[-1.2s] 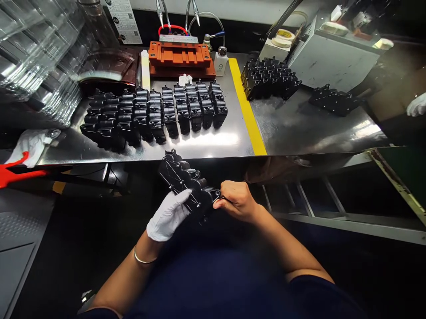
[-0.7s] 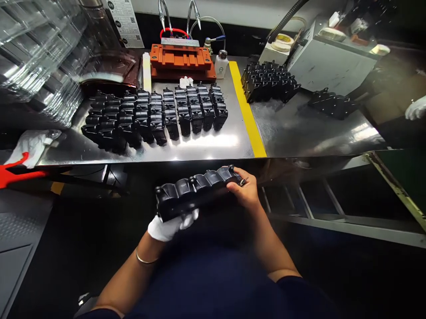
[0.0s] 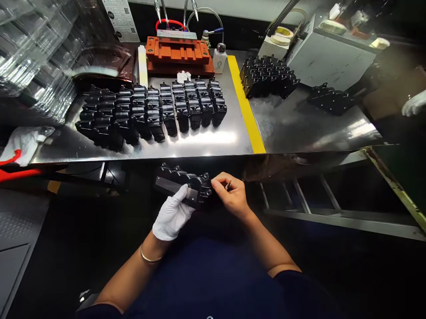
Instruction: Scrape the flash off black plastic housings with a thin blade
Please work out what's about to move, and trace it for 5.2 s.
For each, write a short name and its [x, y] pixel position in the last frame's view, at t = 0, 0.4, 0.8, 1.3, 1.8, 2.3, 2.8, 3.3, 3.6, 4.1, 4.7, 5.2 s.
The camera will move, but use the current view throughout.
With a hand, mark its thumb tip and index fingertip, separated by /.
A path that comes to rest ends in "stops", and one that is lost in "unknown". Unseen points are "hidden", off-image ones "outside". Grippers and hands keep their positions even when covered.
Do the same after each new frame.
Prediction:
black plastic housing: [183, 186] [184, 189] [182, 190] [187, 191] [194, 197] [183, 186] [180, 185] [186, 189] [185, 188] [185, 189] [177, 196] [156, 187]
thin scraping blade: [228, 186] [222, 191] [217, 199] [228, 178] [232, 178] [230, 185] [221, 185] [212, 185] [213, 189] [216, 189] [213, 191] [210, 193]
left hand: [188, 186]/[189, 176] [188, 203]/[192, 184] [188, 200]/[194, 185] [184, 191]/[190, 180] [189, 195]/[199, 184] [180, 188]/[181, 180] [185, 190]/[184, 185] [184, 192]/[183, 185] [184, 194]/[185, 186] [190, 195]/[190, 191] [190, 205]/[186, 188] [190, 197]/[177, 180]
right hand: [214, 180]/[213, 187] [218, 197]/[217, 193] [207, 214]/[222, 202] [213, 183]/[217, 188] [214, 191]/[224, 195] [227, 183]/[220, 196] [207, 181]/[202, 190] [213, 189]/[208, 189] [214, 191]/[209, 192] [217, 190]/[211, 191] [220, 170]/[212, 176] [209, 194]/[208, 203]

